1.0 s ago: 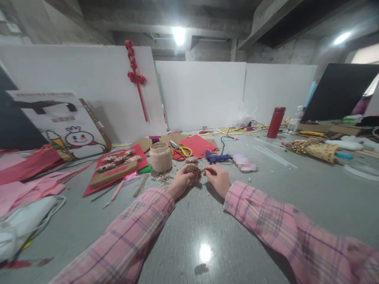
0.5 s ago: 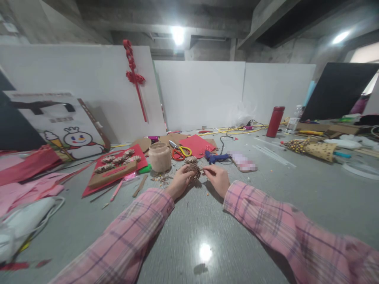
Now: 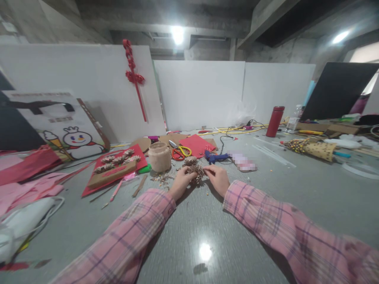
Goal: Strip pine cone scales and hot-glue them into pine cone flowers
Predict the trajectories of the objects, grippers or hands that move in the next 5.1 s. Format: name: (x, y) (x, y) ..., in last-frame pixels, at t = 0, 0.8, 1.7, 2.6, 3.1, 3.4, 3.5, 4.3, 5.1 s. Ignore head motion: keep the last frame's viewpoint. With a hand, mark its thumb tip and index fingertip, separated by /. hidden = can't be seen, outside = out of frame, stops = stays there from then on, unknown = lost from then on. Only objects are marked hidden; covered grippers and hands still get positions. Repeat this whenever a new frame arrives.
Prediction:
pine cone flower: (197, 173) (198, 173) (197, 171) (197, 171) (194, 170) (201, 179) (203, 178) (199, 179) (199, 179)
right hand: (205, 171)/(201, 171) (208, 170)/(203, 169) (208, 170)/(204, 169) (207, 171)/(204, 170) (210, 169)/(206, 168) (210, 168)/(207, 167) (209, 170)/(205, 169) (225, 156)/(235, 139) (231, 157)/(235, 143)

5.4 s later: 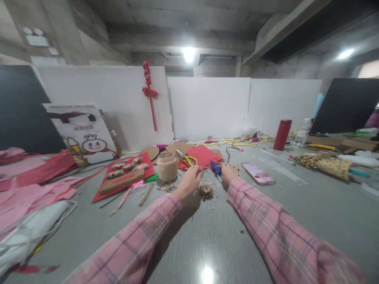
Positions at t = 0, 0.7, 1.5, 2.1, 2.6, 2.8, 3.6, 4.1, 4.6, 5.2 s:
blue hot glue gun: (217, 168) (218, 165) (236, 158) (232, 163) (228, 165) (226, 166) stops
left hand: (203, 173)/(204, 175) (208, 171)/(209, 166) (208, 160)/(208, 161) (202, 173)/(202, 171) (201, 173)/(200, 173) stops
right hand: (224, 172)/(222, 166) (226, 169)/(224, 166) (235, 164)/(237, 164) (228, 169)/(234, 168) (223, 172)/(229, 171) (222, 173)/(226, 172) (225, 174)/(226, 172) stops

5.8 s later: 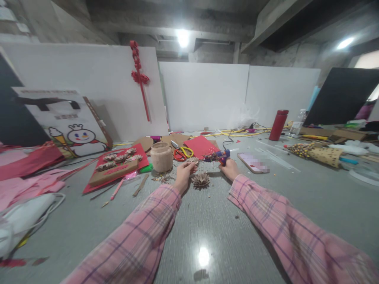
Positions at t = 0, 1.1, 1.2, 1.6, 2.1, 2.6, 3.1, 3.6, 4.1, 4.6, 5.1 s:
right hand: (221, 165)/(222, 163) (220, 166)/(221, 163) (220, 166)/(221, 163) (220, 166)/(221, 163) (220, 165)/(222, 163) (219, 165)/(221, 163) (219, 165)/(221, 163) (219, 165)/(221, 163) (223, 159)/(224, 158) (225, 157)/(222, 154) (223, 158)/(219, 157)

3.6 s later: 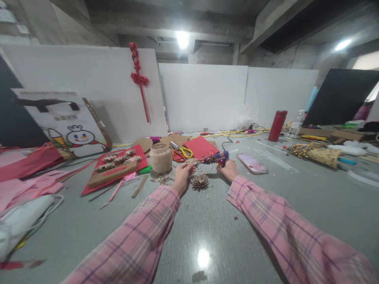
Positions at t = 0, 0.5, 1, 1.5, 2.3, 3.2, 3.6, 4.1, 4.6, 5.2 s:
pine cone flower: (200, 181) (200, 181) (200, 181) (200, 181) (200, 181) (199, 177) (198, 180) (196, 172) stops
left hand: (195, 164)/(194, 165) (195, 164)/(194, 166) (190, 165)/(190, 166) (190, 167)/(192, 168) (197, 169)/(197, 172) (201, 177)/(196, 173) (200, 182)/(198, 177) (200, 175)/(199, 171) stops
right hand: (218, 166)/(220, 164) (222, 160)/(223, 158) (224, 158)/(221, 154) (222, 159)/(218, 158) (199, 168)/(198, 158) (206, 167)/(201, 163) (215, 167)/(212, 167) (210, 168)/(208, 168) (210, 169)/(207, 170) (208, 170)/(205, 170)

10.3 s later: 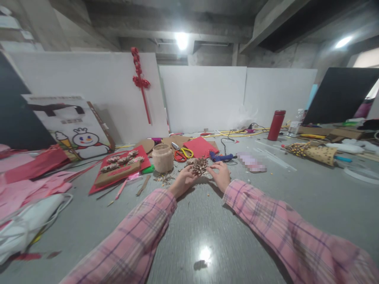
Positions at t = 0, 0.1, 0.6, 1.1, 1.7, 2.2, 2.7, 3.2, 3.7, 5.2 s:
pine cone flower: (200, 166) (199, 167) (197, 167) (189, 163) (184, 161) (194, 166) (196, 168) (198, 169) (197, 169) (193, 168)
left hand: (196, 177)/(199, 167) (196, 175)/(199, 167) (198, 173)/(199, 167) (191, 167)/(189, 164) (185, 164)/(182, 166) (195, 170)/(192, 166) unknown
right hand: (206, 168)/(208, 170) (206, 169)/(208, 170) (203, 171)/(204, 170) (208, 165)/(208, 164) (204, 172)/(204, 175) (211, 166)/(207, 166) (210, 167)/(210, 168) (213, 167)/(209, 166) (211, 165)/(216, 161) (214, 165)/(216, 159)

